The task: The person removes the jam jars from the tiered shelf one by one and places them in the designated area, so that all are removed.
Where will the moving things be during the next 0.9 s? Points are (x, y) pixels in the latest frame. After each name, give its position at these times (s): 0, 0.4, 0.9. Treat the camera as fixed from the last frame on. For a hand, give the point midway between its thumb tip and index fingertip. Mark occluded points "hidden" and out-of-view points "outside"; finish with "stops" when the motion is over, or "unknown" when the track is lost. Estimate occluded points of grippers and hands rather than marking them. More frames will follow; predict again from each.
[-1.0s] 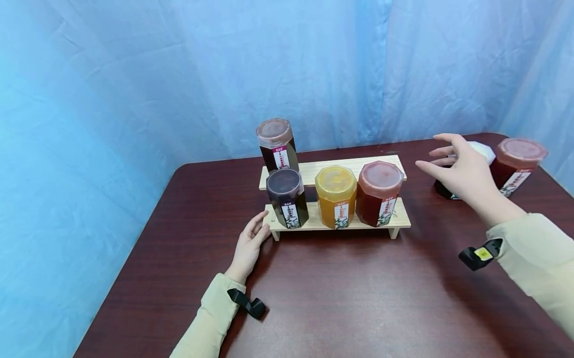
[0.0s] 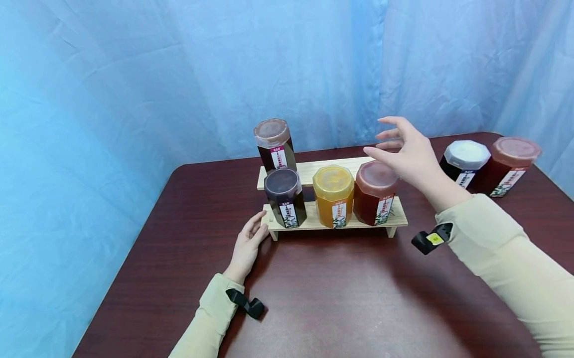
right hand: (375, 134) (353, 133) (329, 139)

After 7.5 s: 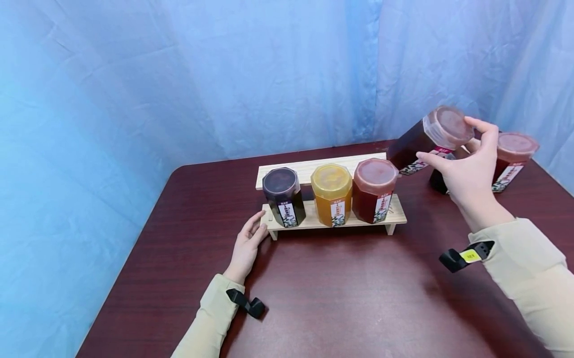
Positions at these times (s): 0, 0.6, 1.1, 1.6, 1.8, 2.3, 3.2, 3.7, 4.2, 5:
dark jam jar with pink label: (429, 140) (444, 155) (435, 171) (431, 186) (429, 188) (426, 186) (425, 184) (423, 176) (421, 172) (419, 169)
right hand: (442, 136) (458, 149) (447, 164) (440, 176) (438, 177) (436, 178) (436, 177) (433, 169) (431, 164) (430, 161)

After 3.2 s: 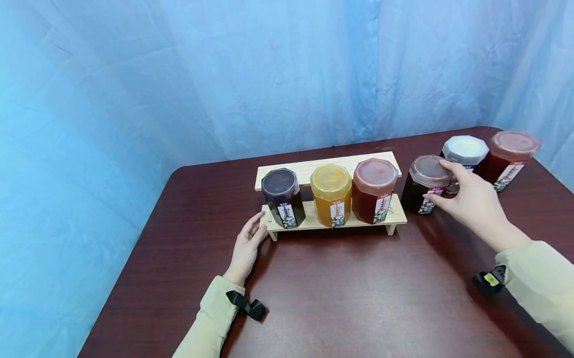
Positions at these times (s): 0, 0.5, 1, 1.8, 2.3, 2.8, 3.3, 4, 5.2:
dark jam jar with pink label: (425, 184) (423, 176) (421, 172) (419, 170) stops
right hand: (437, 177) (433, 169) (431, 164) (430, 161) (430, 162) (437, 167) (436, 178) (419, 187) (403, 184)

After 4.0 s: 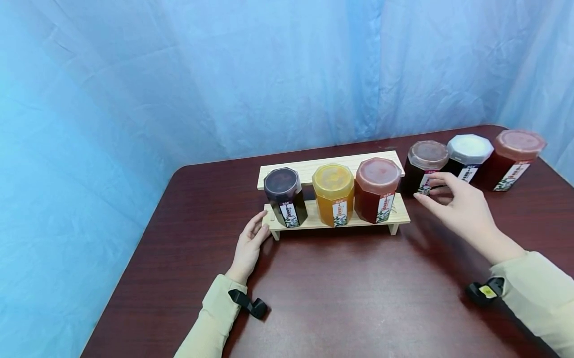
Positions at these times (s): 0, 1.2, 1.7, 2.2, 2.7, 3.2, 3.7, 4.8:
right hand: (422, 186) (406, 184) (393, 186) (390, 190) (388, 191) stops

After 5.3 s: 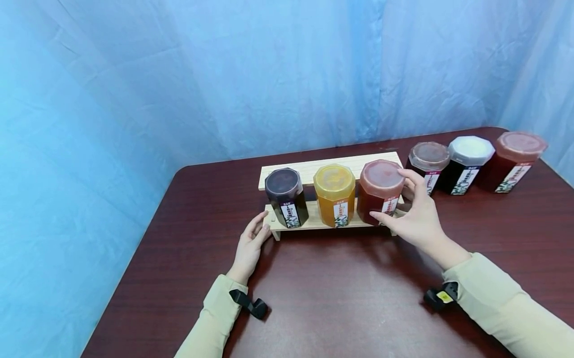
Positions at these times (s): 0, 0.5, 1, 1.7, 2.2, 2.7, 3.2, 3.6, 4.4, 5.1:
red jam jar: (380, 192) (400, 192) (422, 194) (450, 199) (480, 205) (513, 205) (520, 205) (520, 204) (525, 205) (531, 198)
right hand: (390, 192) (412, 193) (434, 196) (463, 200) (491, 202) (521, 199) (529, 197) (530, 197) (531, 193) (541, 187)

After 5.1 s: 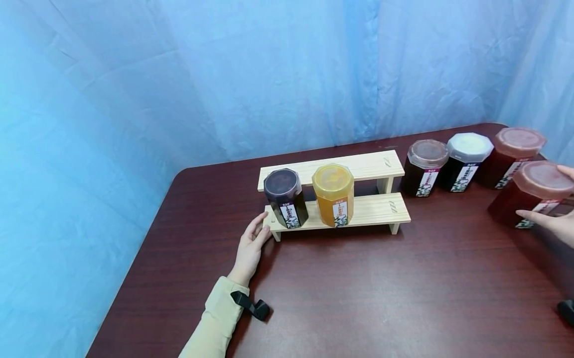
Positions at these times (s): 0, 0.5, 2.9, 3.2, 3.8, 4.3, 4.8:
red jam jar: (531, 194) hidden (540, 184) stops

